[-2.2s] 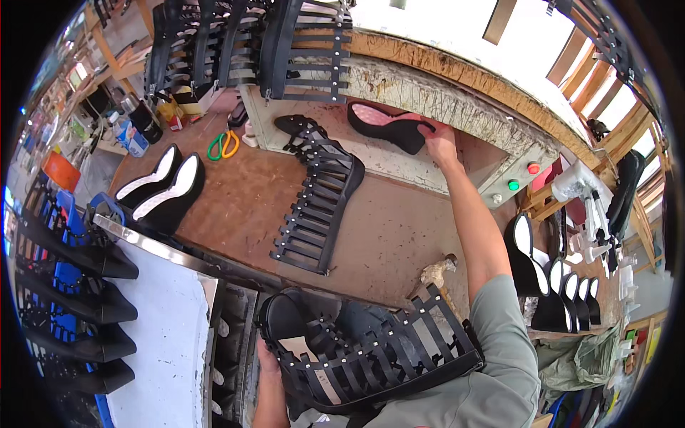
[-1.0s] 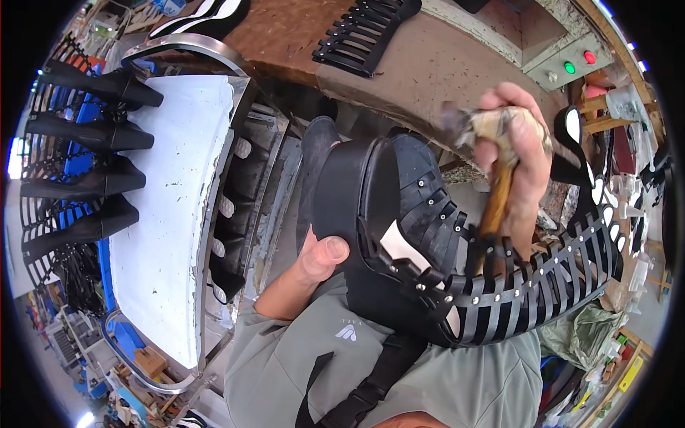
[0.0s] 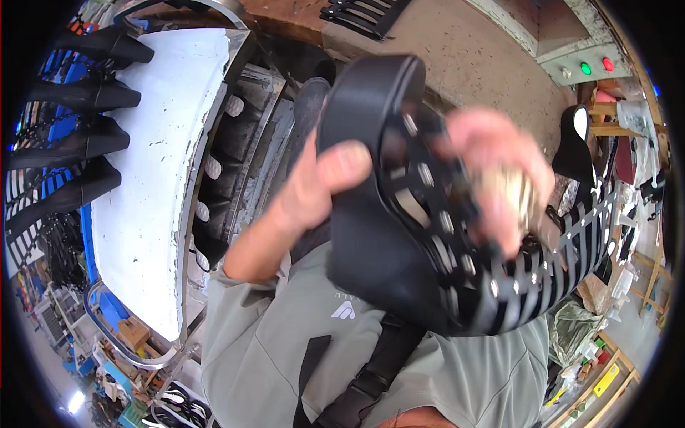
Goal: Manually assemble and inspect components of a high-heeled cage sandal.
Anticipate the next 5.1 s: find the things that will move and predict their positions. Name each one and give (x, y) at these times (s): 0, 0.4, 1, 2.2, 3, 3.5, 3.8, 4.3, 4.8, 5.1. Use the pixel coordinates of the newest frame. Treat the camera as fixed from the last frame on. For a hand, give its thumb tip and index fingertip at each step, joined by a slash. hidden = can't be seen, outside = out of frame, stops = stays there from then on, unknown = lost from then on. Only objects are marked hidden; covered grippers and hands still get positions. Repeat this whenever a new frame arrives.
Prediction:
black wedge cage sandal: (433, 241) (421, 216) (392, 211) (478, 161) (496, 262) (492, 277) (502, 220) (488, 188) (450, 189) (456, 186)
wooden-handled hammer: (508, 203) (507, 170) (493, 252) (475, 218) hidden hidden hidden (525, 190) (498, 254) (484, 190)
left hand: (362, 143)/(404, 103) (401, 107)/(418, 88) (319, 118)/(343, 113) (366, 183)/(366, 97) (405, 276)/(418, 200) (383, 295)/(412, 230) (411, 250)/(417, 159) (482, 135)/(450, 142) (438, 105)/(411, 138) (447, 104)/(423, 137)
right hand: (484, 187)/(473, 148) (497, 169)/(457, 167) (487, 283)/(465, 259) (478, 128)/(454, 121) (458, 108)/(427, 103) (488, 116)/(453, 107) (517, 112)/(477, 100) (543, 212)/(509, 177) (476, 267)/(474, 250) (509, 208)/(488, 193)

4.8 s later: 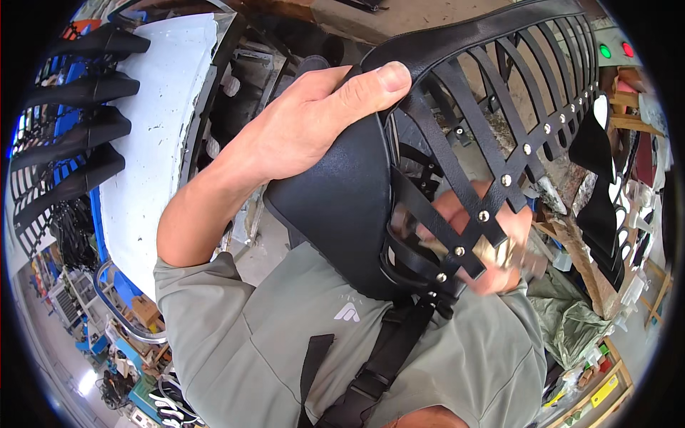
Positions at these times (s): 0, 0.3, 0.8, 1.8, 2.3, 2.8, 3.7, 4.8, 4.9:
black wedge cage sandal: (428, 171) (436, 168) (412, 161) (439, 166) (431, 175) (438, 180) (435, 175) (432, 69) (453, 81)
wooden-handled hammer: (492, 251) (478, 175) (475, 292) (467, 248) (480, 281) (492, 244) (477, 258) (536, 94) (538, 85)
left hand: (402, 71)/(389, 112) (412, 68)/(403, 112) (389, 60)/(381, 97) (342, 187)/(370, 153) (327, 170)/(363, 163) (336, 158)/(382, 162) (343, 159)/(383, 159) (350, 140)/(386, 133) (367, 145)/(403, 139)
right hand: (456, 267)/(456, 246) (498, 200)/(474, 179) (435, 281)/(438, 264) (472, 279)/(450, 260) (434, 298)/(429, 284) (471, 268)/(432, 222) (433, 260)/(436, 231) (501, 79)/(503, 43) (479, 117)/(457, 54)

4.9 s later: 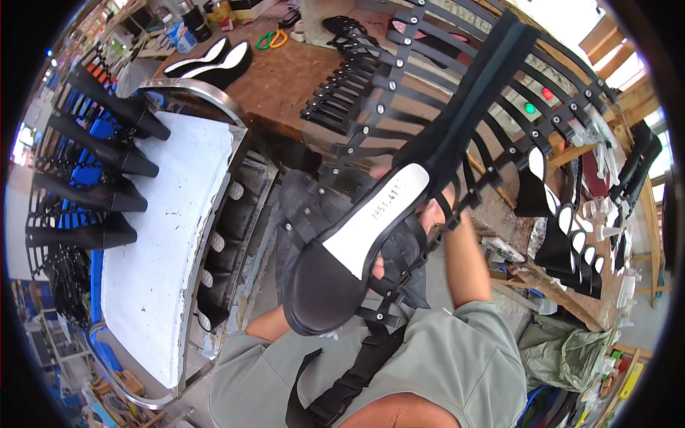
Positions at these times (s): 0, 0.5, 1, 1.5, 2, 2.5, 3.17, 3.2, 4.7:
black wedge cage sandal: (401, 187) (366, 175) (353, 258) (342, 258) (354, 285) (227, 213) (72, 288) (72, 274) (78, 271)
left hand: (349, 239)/(372, 233) (275, 162)/(308, 144) (325, 218)/(344, 209) (311, 238)/(335, 214) (329, 228)/(340, 224) (262, 314)/(241, 246) (103, 273)/(99, 284) (100, 265)/(97, 277) (323, 52)/(311, 46)
right hand: (423, 207)/(405, 164) (398, 217)/(407, 187) (343, 252)/(351, 241) (339, 258)/(343, 251) (350, 211)/(351, 162) (310, 177)/(318, 176) (277, 201)/(278, 200) (284, 196)/(284, 196) outside

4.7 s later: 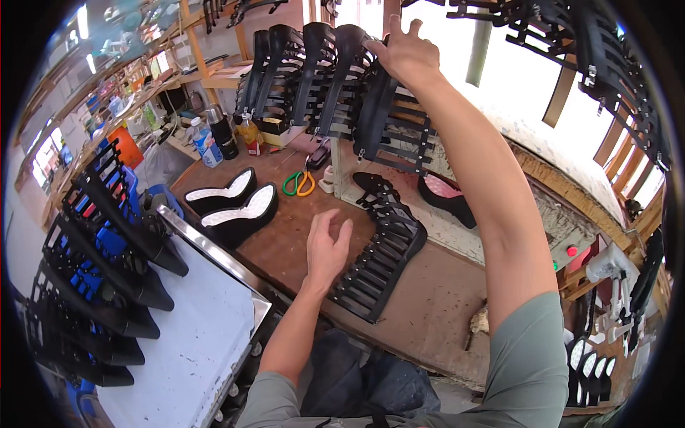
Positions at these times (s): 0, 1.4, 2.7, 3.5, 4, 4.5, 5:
black wedge sole with white top: (446, 200) (446, 200) (423, 329) (410, 315) (461, 322) (475, 313) (473, 314)
black studded cage sandal upper: (383, 246) (266, 388) (296, 419) (521, 382) (465, 424) (460, 411) (461, 412)
black studded cage sandal upper: (391, 112) (367, 264) (384, 261) stops
left hand: (349, 226)/(337, 214) (257, 416)/(261, 374) outside/(229, 370) (372, 300)/(354, 288) (454, 327)/(459, 297) (463, 347)/(463, 293) (467, 346)/(468, 298)
right hand: (369, 46)/(399, 23) (395, 237)/(402, 227) (450, 331)/(483, 305) (524, 349)/(521, 335) (469, 390)/(467, 376) (468, 386)/(465, 369) (468, 386)/(469, 368)

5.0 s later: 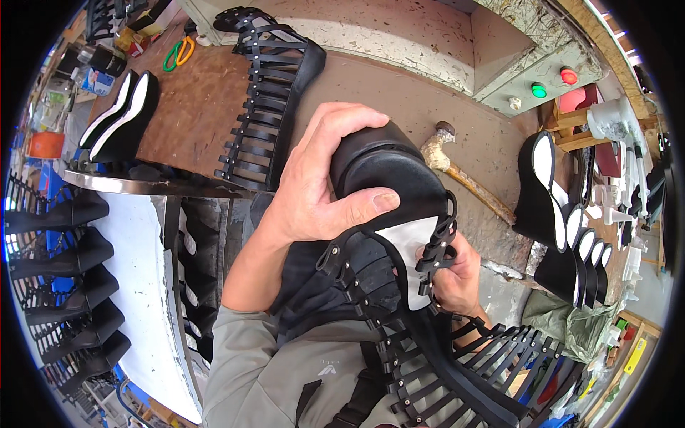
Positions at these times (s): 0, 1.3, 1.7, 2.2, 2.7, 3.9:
black wedge sole with white top: (369, 148) (412, 150) (413, 161) (428, 179) (447, 175) (394, 258)
black studded cage sandal upper: (423, 294) (425, 294) (432, 295) (429, 312) (432, 308) (488, 252)
left hand: (394, 207)/(379, 116) (386, 200)/(383, 127) (393, 217)/(409, 128) (406, 220)/(403, 142) (405, 224)/(413, 146) (335, 200)/(301, 155)
right hand: (425, 260)/(421, 234) (416, 255)/(407, 238) (422, 245)/(417, 235) (424, 268)/(408, 245) (418, 259)/(410, 240) (503, 254)/(487, 236)

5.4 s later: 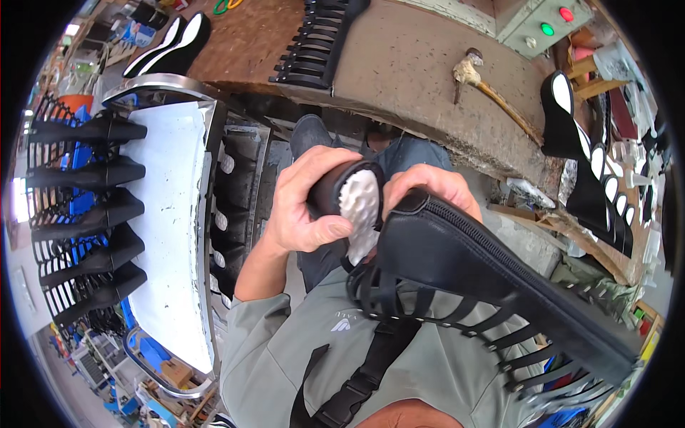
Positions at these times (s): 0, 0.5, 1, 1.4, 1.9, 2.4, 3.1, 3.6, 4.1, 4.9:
black wedge sole with white top: (351, 201) (349, 227) (362, 239) (381, 244) (412, 243) (372, 232) (380, 249) (380, 249) (390, 197) (385, 226)
black studded cage sandal upper: (471, 278) (460, 293) (473, 293) (482, 294) (495, 295) (490, 180) (483, 190) (492, 180) (341, 126) (278, 317)
left hand: (352, 239)/(352, 156) (357, 295)/(354, 184) (376, 296)/(380, 194) (403, 308)/(391, 198) (431, 274)/(406, 202) (424, 120)/(395, 141) (435, 191)/(396, 143) (426, 169)/(394, 141) (364, 141)/(382, 128) (291, 258)/(317, 224)
right hand: (433, 224)/(384, 201) (400, 234)/(407, 196) (407, 242)/(408, 206) (418, 243)/(422, 205) (435, 238)/(428, 199) (433, 175)/(426, 141) (422, 187)/(436, 190) (414, 208)/(424, 182) (412, 138)/(392, 125) (380, 267)/(388, 188)

